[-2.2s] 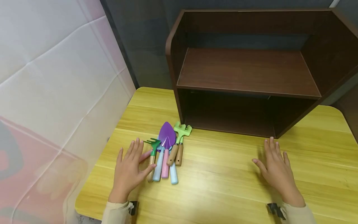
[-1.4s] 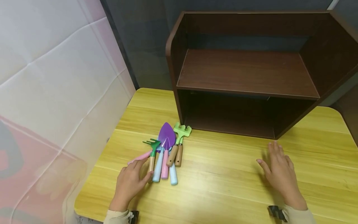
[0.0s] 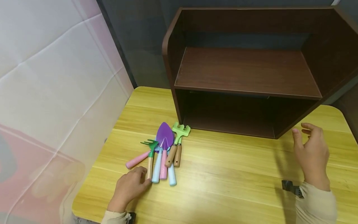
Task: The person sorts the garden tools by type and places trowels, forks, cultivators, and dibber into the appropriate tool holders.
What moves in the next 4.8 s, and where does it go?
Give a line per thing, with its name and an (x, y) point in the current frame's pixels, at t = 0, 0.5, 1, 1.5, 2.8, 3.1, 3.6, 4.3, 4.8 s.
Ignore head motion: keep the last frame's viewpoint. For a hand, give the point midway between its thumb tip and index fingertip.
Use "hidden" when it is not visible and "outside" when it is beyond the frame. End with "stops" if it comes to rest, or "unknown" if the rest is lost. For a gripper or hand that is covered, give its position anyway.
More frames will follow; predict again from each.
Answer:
dark green hand rake with pale wooden handle: (151, 158) (150, 158) (149, 158) (147, 157) (143, 155) (143, 155) (140, 146) (143, 132) (148, 123)
left hand: (141, 175) (142, 179) (138, 179) (136, 176) (125, 170) (125, 170) (123, 164) (122, 156) (127, 149)

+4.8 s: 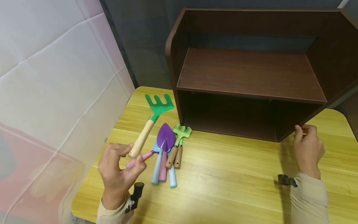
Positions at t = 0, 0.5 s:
dark green hand rake with pale wooden handle: (149, 124) (161, 113)
left hand: (127, 151) (138, 142)

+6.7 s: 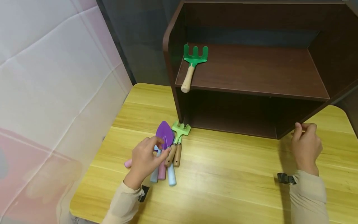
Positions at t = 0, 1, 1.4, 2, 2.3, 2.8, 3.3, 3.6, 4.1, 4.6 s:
left hand: (158, 148) (161, 159) (161, 162) (159, 167) (159, 167) (155, 165) (152, 160) (151, 158) stops

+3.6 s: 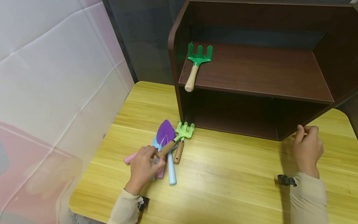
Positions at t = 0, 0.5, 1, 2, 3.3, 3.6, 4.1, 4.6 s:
light green hand rake with brown wooden handle: (173, 142) (172, 144) (172, 145) (175, 142) (186, 124) (188, 121) (191, 113) (194, 103)
left hand: (152, 157) (150, 155) (151, 155) (151, 153) (157, 140) (158, 138) (158, 131) (160, 124)

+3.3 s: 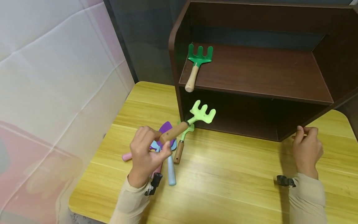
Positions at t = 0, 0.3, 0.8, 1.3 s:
light green hand rake with brown wooden handle: (186, 124) (189, 121) (192, 113) (195, 103)
left hand: (157, 140) (159, 138) (158, 131) (161, 124)

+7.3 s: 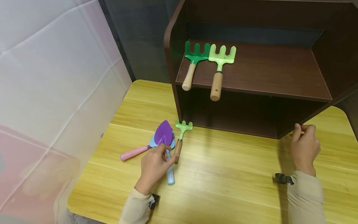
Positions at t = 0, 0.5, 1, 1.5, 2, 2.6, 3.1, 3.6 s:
left hand: (167, 152) (167, 155) (167, 157) (168, 158) (168, 158) (162, 159) (163, 159) (161, 157)

